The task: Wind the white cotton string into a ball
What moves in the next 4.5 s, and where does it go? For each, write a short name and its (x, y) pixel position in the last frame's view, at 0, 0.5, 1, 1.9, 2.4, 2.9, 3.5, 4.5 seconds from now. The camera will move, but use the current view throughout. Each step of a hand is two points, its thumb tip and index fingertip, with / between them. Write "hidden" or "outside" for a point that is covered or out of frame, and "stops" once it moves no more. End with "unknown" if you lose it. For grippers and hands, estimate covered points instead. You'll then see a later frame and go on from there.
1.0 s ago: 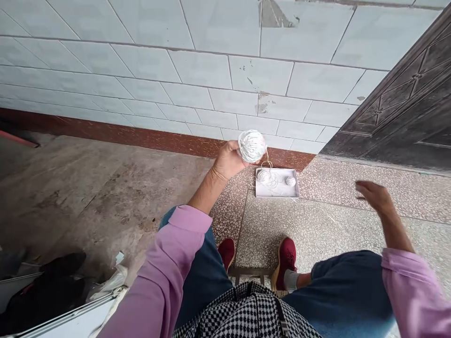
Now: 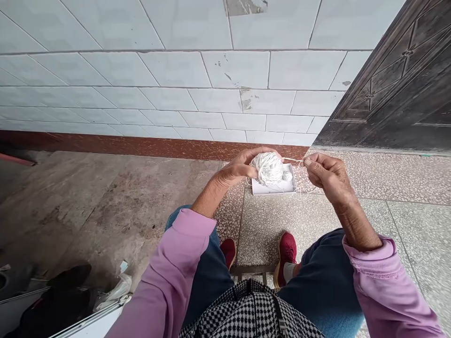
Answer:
large ball of white cotton string: (268, 168) (228, 136) (261, 146) (279, 158) (250, 142) (275, 150) (273, 148) (278, 154)
left hand: (259, 177)/(278, 159) (216, 134)/(236, 122) (254, 146)/(262, 137) (273, 160)/(275, 151) (243, 137)/(247, 134) (272, 145)/(273, 144) (271, 145)/(271, 143) (273, 149)/(276, 146)

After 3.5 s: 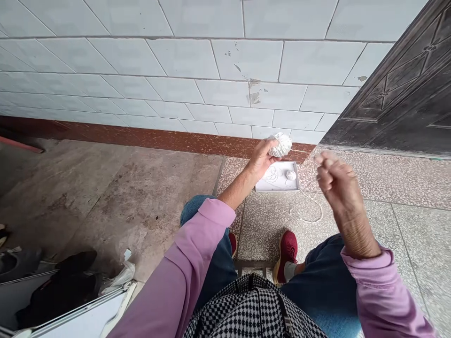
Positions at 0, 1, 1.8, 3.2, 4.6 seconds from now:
large ball of white cotton string: (280, 145) (284, 150) (292, 156) (288, 152) (290, 159)
left hand: (278, 141)/(277, 139) (281, 145)/(283, 143) (290, 152)/(289, 149) (282, 148)/(285, 142) (286, 157)/(287, 149)
right hand: (321, 160)/(313, 148) (431, 210)/(441, 215) (302, 169)/(311, 180) (366, 243)/(356, 259) unknown

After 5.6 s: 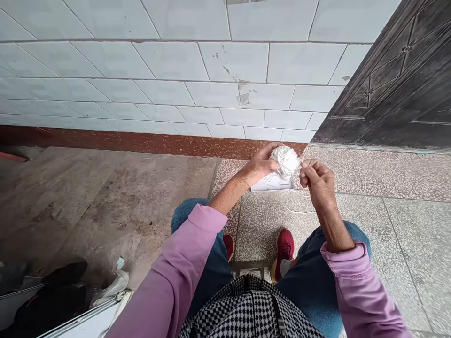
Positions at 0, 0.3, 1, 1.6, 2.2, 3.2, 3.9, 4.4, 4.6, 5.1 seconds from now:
large ball of white cotton string: (285, 161) (284, 170) (281, 174) (277, 180) (234, 131) (270, 150) (236, 128) (231, 122) (234, 127) (289, 190)
left hand: (281, 166)/(284, 149) (277, 182)/(290, 159) (274, 182)/(291, 169) (271, 193)/(282, 167) (229, 132)/(237, 122) (262, 150)/(269, 146) (226, 129)/(229, 127) (227, 122)/(225, 122) (233, 126)/(227, 124) (286, 198)/(294, 180)
right hand: (300, 163)/(305, 170) (297, 169)/(303, 171) (296, 167)/(300, 173) (299, 163)/(303, 171) (312, 173)/(311, 172) (297, 167)/(296, 176) (336, 161)/(336, 171) (327, 177)/(327, 187) (308, 194)/(312, 206) (321, 145)/(324, 159)

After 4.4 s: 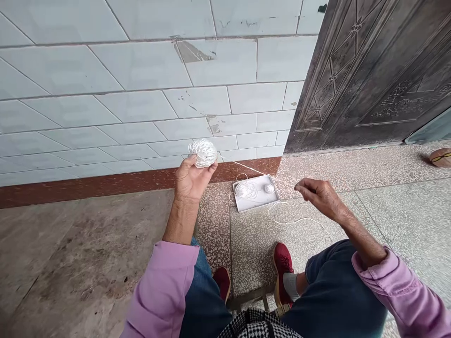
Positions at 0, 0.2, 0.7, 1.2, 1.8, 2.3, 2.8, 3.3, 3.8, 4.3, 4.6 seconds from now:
large ball of white cotton string: (203, 153) (208, 157) (270, 205) (253, 179) (270, 206) (256, 179) (236, 169) (247, 176) (246, 183) (251, 206) (227, 181)
left hand: (199, 155)/(198, 154) (206, 157)/(201, 154) (267, 213)/(272, 194) (251, 181)/(256, 168) (260, 207)/(282, 201) (249, 183)/(267, 175) (227, 176)/(242, 164) (243, 183)/(258, 176) (243, 188)/(258, 182) (243, 214)/(259, 195) (217, 191)/(229, 169)
right hand: (298, 187)/(301, 195) (284, 206)/(291, 216) (285, 161)/(291, 172) (263, 183)/(269, 190) (282, 189)/(287, 193) (283, 177)/(290, 181) (321, 178)/(324, 183) (271, 165)/(268, 161) (247, 175)/(250, 175) (260, 169)/(269, 172) (252, 174)/(255, 174)

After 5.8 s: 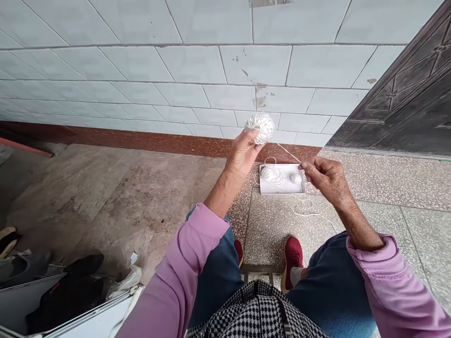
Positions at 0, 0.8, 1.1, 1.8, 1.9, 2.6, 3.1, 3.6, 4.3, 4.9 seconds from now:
large ball of white cotton string: (260, 129) (278, 135) (280, 138) (283, 145) (282, 144) (293, 172) (285, 174) (304, 260) (299, 255) (268, 201)
left hand: (257, 128)/(256, 120) (271, 136)/(273, 127) (273, 140)/(273, 134) (273, 148)/(282, 135) (271, 148)/(282, 131) (279, 176)/(306, 162) (274, 179)/(297, 172) (289, 265)/(319, 254) (286, 261)/(313, 248) (264, 208)/(269, 194)
right hand: (299, 162)/(309, 180) (288, 153)/(287, 148) (295, 150)/(302, 163) (309, 157)/(306, 169) (311, 158)/(309, 166) (314, 161)/(313, 171) (306, 163)/(307, 178) (365, 233)/(367, 242) (308, 204)/(302, 197) (294, 208)/(293, 208)

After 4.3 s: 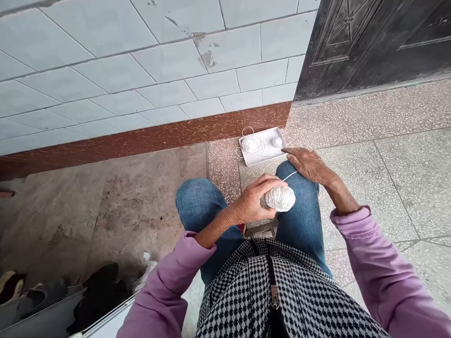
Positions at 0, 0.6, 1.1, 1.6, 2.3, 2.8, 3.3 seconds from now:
large ball of white cotton string: (280, 197) (238, 157) (163, 98) (223, 97) (253, 125) (232, 107) (244, 120)
left hand: (271, 207)/(289, 187) (234, 164)/(238, 152) (150, 94)/(154, 83) (218, 99)/(221, 91) (251, 132)/(252, 118) (237, 115)/(230, 98) (236, 128)/(247, 107)
right hand: (284, 155)/(279, 152) (265, 158)/(266, 159) unknown

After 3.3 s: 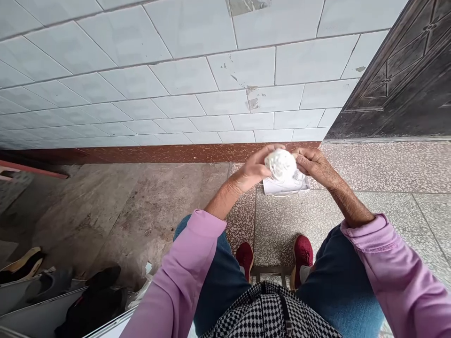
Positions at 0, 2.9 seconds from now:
large ball of white cotton string: (280, 165) (262, 215)
left hand: (272, 173)/(284, 152) (251, 217)/(257, 201)

